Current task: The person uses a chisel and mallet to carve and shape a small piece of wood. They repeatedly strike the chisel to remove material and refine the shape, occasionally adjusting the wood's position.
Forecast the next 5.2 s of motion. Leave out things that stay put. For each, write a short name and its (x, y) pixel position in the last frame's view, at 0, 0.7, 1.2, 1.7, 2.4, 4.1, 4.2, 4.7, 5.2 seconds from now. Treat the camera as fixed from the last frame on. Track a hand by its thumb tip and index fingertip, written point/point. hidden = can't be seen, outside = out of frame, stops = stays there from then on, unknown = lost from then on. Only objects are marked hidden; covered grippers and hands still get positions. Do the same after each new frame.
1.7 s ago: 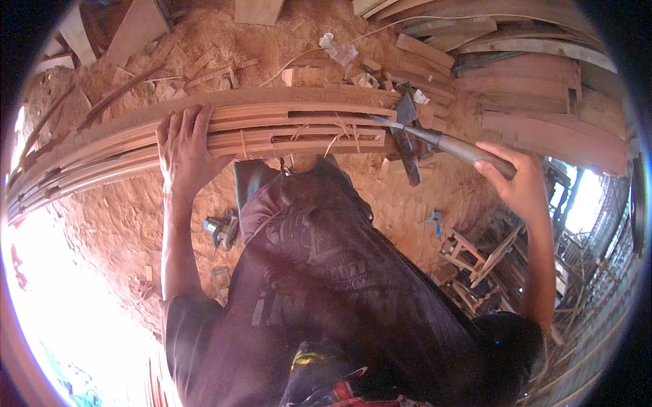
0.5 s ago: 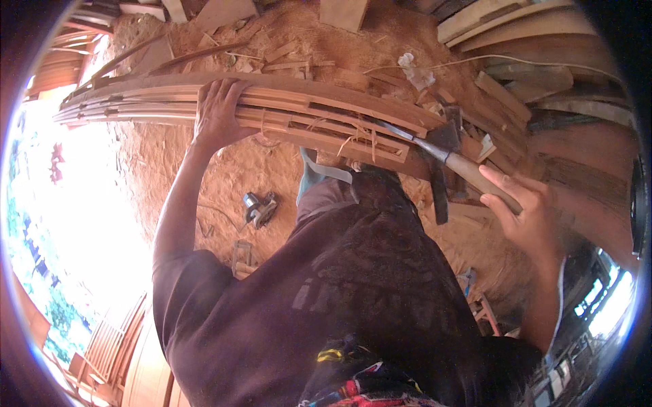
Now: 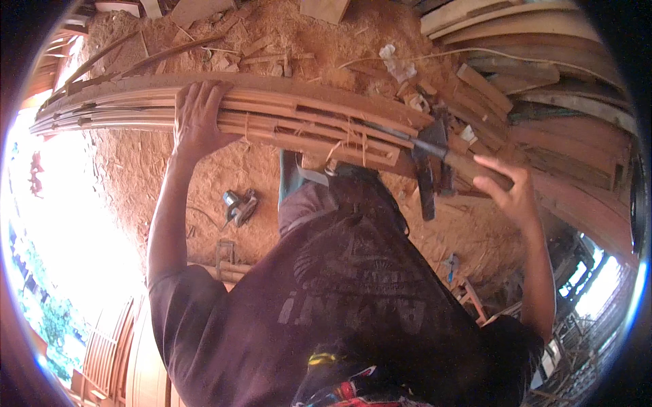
wood-handled chisel: (446, 156) (404, 136) (411, 138) (422, 141) (467, 182) (453, 169) (451, 164) (413, 149) (453, 165)
long slotted wooden rails: (232, 105) (223, 106) (227, 104) (230, 100) (236, 106) (246, 109) (243, 108) (245, 105) (249, 104)
right hand: (479, 182)/(478, 160) (439, 161)/(440, 136) (438, 164)/(441, 136) (456, 166)/(455, 141) (505, 234)/(505, 192) (489, 207)/(493, 178) (484, 198)/(489, 171) (472, 223)/(458, 173) (487, 200)/(494, 173)

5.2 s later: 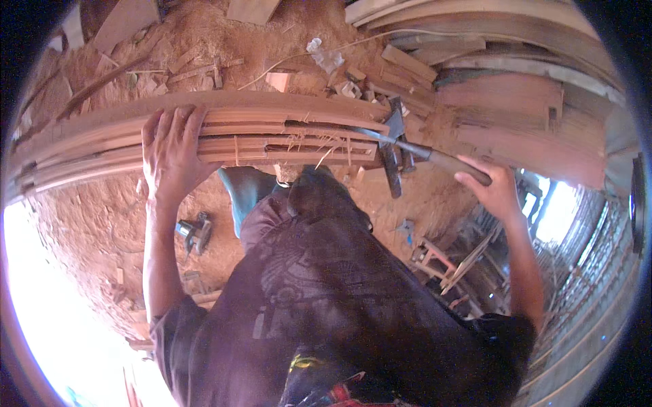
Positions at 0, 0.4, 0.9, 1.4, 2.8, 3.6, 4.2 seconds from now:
wood-handled chisel: (430, 155) (425, 150) (424, 157) (442, 155) (382, 136) (371, 131) (352, 122)
long slotted wooden rails: (220, 124) (213, 125) (212, 123) (211, 126) (198, 126) (197, 122) (211, 114)
left hand: (214, 155)/(203, 105) (207, 157)/(195, 107) (208, 155)/(195, 105) (205, 156)/(195, 104) (195, 153)/(184, 103) (200, 153)/(187, 103) (217, 146)/(201, 96)
right hand: (464, 178)/(464, 156) (459, 175)/(463, 153) (466, 182)/(464, 160) (476, 189)/(471, 165) (416, 151)/(417, 132) (400, 145)/(401, 128) (355, 129)/(366, 121)

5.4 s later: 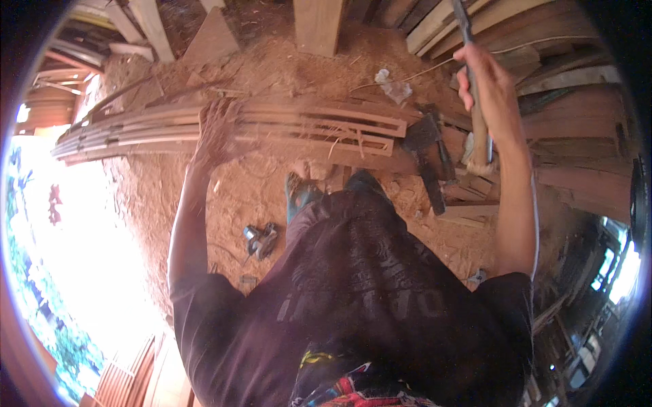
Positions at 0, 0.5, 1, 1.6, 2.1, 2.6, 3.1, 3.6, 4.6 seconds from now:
wood-handled chisel: (474, 81) (432, 163) (412, 138) (438, 144) (443, 145) (401, 134) (437, 138) (389, 126) (378, 129)
long slotted wooden rails: (244, 116) (264, 116) (256, 118) (254, 121) (259, 121) (257, 120) (255, 119) (255, 115) (230, 117)
left hand: (256, 138)/(243, 98) (303, 124)/(289, 89) (276, 115)/(261, 101) (274, 113)/(259, 106) (266, 110)/(253, 106) (264, 110)/(253, 107) (265, 111)/(254, 107) (266, 107)/(255, 104) (276, 109)/(263, 105)
right hand: (458, 60)/(448, 68) (446, 179)/(447, 160) (429, 150)/(425, 133) (481, 176)/(467, 144) (475, 167)/(463, 137) (443, 153)/(433, 131) (461, 156)/(453, 134) (427, 144)/(420, 120) (372, 132)/(387, 127)

